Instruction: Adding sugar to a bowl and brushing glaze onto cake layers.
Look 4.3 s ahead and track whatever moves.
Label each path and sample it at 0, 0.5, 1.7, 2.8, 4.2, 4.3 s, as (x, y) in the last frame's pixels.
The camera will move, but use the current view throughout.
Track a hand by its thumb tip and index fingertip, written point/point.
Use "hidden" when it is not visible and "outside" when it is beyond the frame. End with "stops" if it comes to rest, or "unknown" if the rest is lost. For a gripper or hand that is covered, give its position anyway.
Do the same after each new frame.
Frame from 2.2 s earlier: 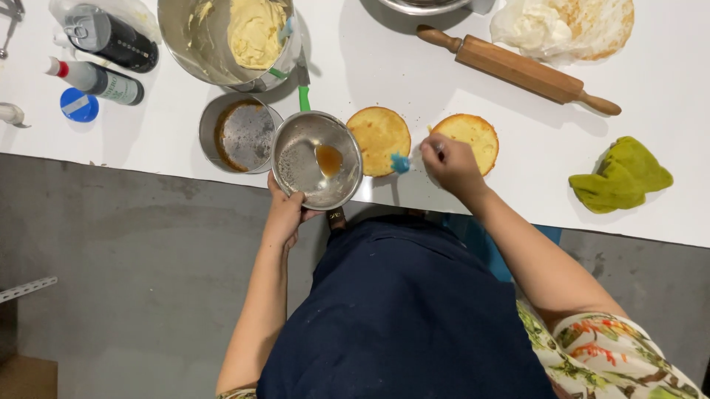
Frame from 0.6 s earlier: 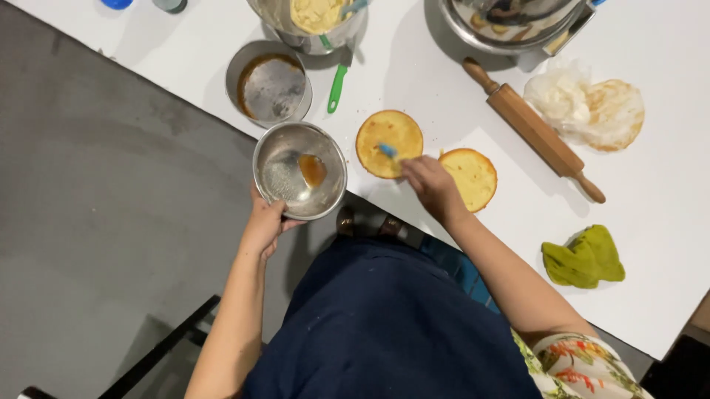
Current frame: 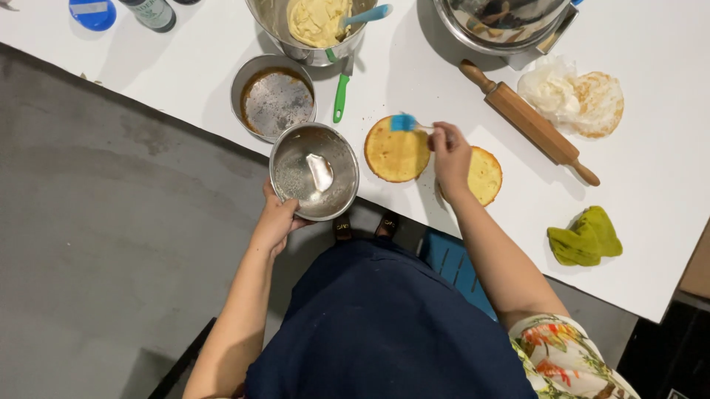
small stainless steel bowl: (314, 172) (348, 153) (335, 156) (398, 166) (411, 168) (408, 170)
blue silicone pastry brush with clear handle: (419, 126) (379, 156) (451, 138) (498, 180) (490, 192) (497, 198)
left hand: (296, 201)/(271, 175) (328, 177)/(301, 149) (315, 181)/(287, 153) (377, 189)/(355, 153) (391, 191)/(367, 155) (388, 191)/(364, 155)
right hand: (433, 133)/(429, 130) (387, 154)/(387, 150) (460, 134)/(457, 134) (513, 179)/(509, 178) (512, 192)/(505, 193) (516, 195)/(510, 195)

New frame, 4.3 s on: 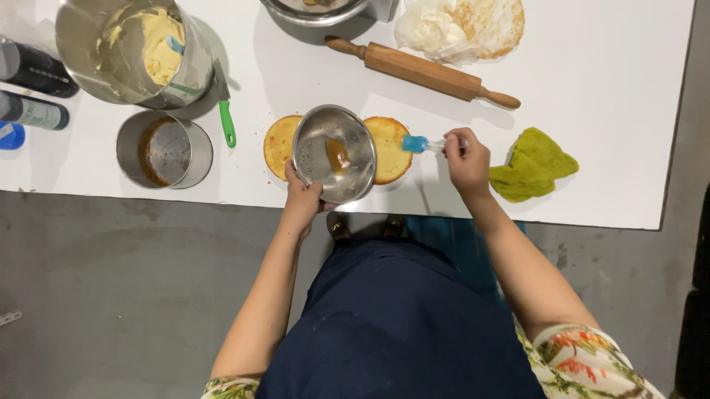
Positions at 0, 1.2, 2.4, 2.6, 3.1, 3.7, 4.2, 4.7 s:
small stainless steel bowl: (334, 154) (340, 159) (321, 158) (343, 156) (317, 148) (309, 148) (302, 151) (331, 147)
blue silicone pastry brush with clear handle: (432, 145) (361, 164) (406, 157) (372, 157) (393, 151) (380, 149) (386, 145) (369, 148)
left hand: (318, 183)/(287, 157) (322, 191)/(290, 160) (307, 189)/(274, 160) (326, 187)/(292, 156) (306, 179)/(271, 149) (292, 183)/(260, 155) (285, 184)/(253, 160) (315, 176)/(282, 147)
right hand: (449, 134)/(445, 137) (373, 161)/(372, 159) (427, 148)/(424, 150) (380, 150)/(380, 150) (427, 138)/(420, 141) (387, 144)/(388, 143) (397, 134)/(395, 139) (389, 132)/(386, 137)

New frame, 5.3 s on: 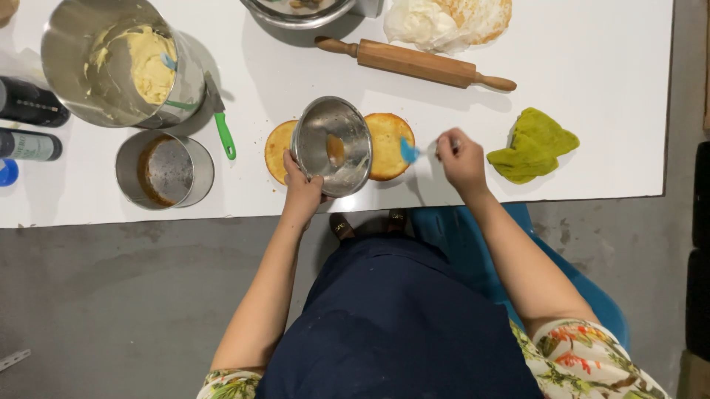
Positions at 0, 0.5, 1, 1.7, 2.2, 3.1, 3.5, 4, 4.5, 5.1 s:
small stainless steel bowl: (333, 146) (323, 150) (327, 157) (343, 153) (316, 159) (313, 162) (326, 154) (323, 157) (306, 166) (306, 165)
blue silicone pastry brush with clear handle: (425, 151) (425, 160) (409, 169) (402, 138) (402, 143) (418, 169) (397, 151) (381, 133) (382, 151) (396, 167)
left hand: (319, 178)/(283, 149) (309, 183)/(275, 156) (312, 188)/(279, 159) (329, 188)/(294, 156) (303, 192)/(267, 165) (301, 195)/(266, 170) (314, 188)/(276, 159) (314, 189)/(275, 160) (295, 199)/(259, 173) (296, 198)/(259, 171)
right hand: (442, 139)/(439, 144) (438, 148)/(437, 153) (417, 155)/(418, 158) (431, 124)/(425, 130) (422, 131)/(418, 135) (428, 160)/(429, 161) (422, 149)/(418, 156) (415, 119)/(407, 131) (398, 141)/(395, 148) (400, 147)/(402, 154)

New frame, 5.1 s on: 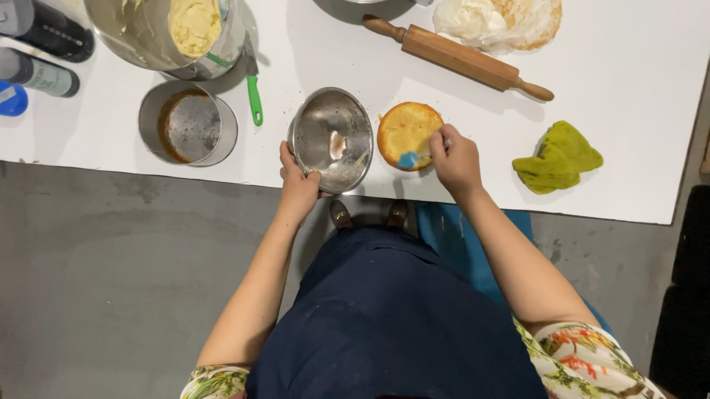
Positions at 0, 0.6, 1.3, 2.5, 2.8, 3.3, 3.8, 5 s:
small stainless steel bowl: (331, 141) (362, 141) (338, 136) (342, 143) (315, 138) (304, 137) (311, 134) (285, 132)
blue silicone pastry brush with clear handle: (423, 154) (401, 153) (446, 160) (369, 144) (393, 116) (383, 115) (391, 113) (390, 105)
left hand: (316, 172)/(281, 140) (341, 172)/(308, 137) (320, 169)/(288, 132) (324, 175)/(291, 141) (304, 171)/(265, 138) (292, 172)/(253, 142) (298, 170)/(257, 141) (272, 170)/(233, 148)
right hand: (431, 134)/(430, 142) (419, 138)/(416, 146) (461, 143)/(455, 154) (377, 136)/(376, 140) (411, 103)/(404, 113) (396, 101)/(397, 106) (389, 98)/(393, 101) (403, 92)/(403, 95)

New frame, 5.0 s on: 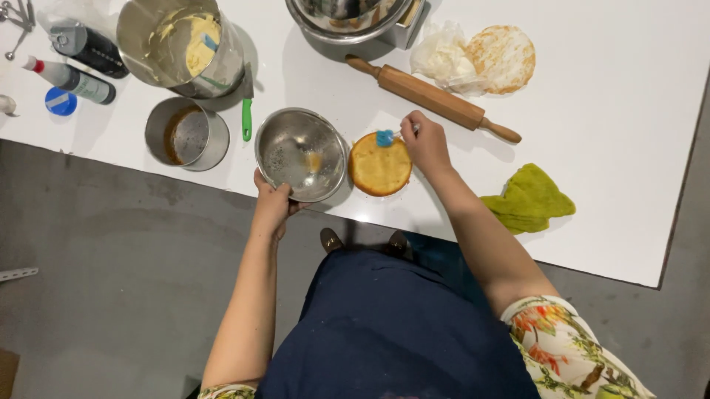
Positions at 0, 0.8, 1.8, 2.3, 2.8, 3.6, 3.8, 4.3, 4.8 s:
small stainless steel bowl: (302, 155) (293, 143) (264, 138) (280, 143) (273, 130) (299, 134) (301, 135) (302, 138) (310, 132)
blue silicone pastry brush with clear handle: (398, 134) (293, 141) (311, 156) (283, 137) (355, 154) (351, 163) (341, 188) (335, 159) hidden
left hand: (287, 187)/(257, 167) (276, 176)/(243, 142) (248, 170)/(221, 130) (258, 172)/(237, 129) (260, 163)/(236, 120) (277, 166)/(257, 119) (279, 167)/(261, 119) (281, 168)/(259, 120) (286, 173)/(270, 126)
right hand: (409, 122)/(411, 125) (297, 136)/(303, 135) (324, 147)/(327, 155) (288, 147)/(294, 148) (366, 146)/(364, 154) (356, 164)/(358, 168) (353, 171)/(355, 178) (351, 145)/(351, 154) (315, 147)/(320, 143)

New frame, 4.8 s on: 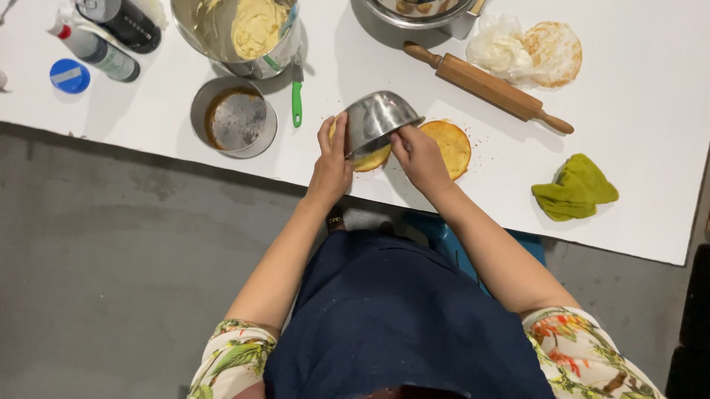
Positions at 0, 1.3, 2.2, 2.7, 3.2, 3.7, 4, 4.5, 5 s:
small stainless steel bowl: (379, 123) (352, 101) (377, 93) (378, 91) (381, 96) (387, 91) (395, 92) (394, 87) (385, 73)
blue silicone pastry brush with clear handle: hidden (397, 148) (389, 82) hidden hidden hidden hidden (410, 142) (413, 166)
left hand: (343, 164)/(342, 112) (327, 133)/(303, 93) (338, 120)/(331, 73) (342, 121)/(334, 70) (339, 122)/(336, 71) (341, 124)/(348, 69) (348, 126)/(358, 71) (351, 117)/(365, 68) (363, 98)/(346, 66)
right hand: (389, 138)/(391, 135) (397, 142)/(398, 144) (401, 100)/(400, 89) (411, 80)/(398, 59) (409, 97)/(394, 78) (417, 119)/(404, 106) (425, 129)/(419, 115) (424, 155)/(426, 146) (435, 184)/(430, 169)

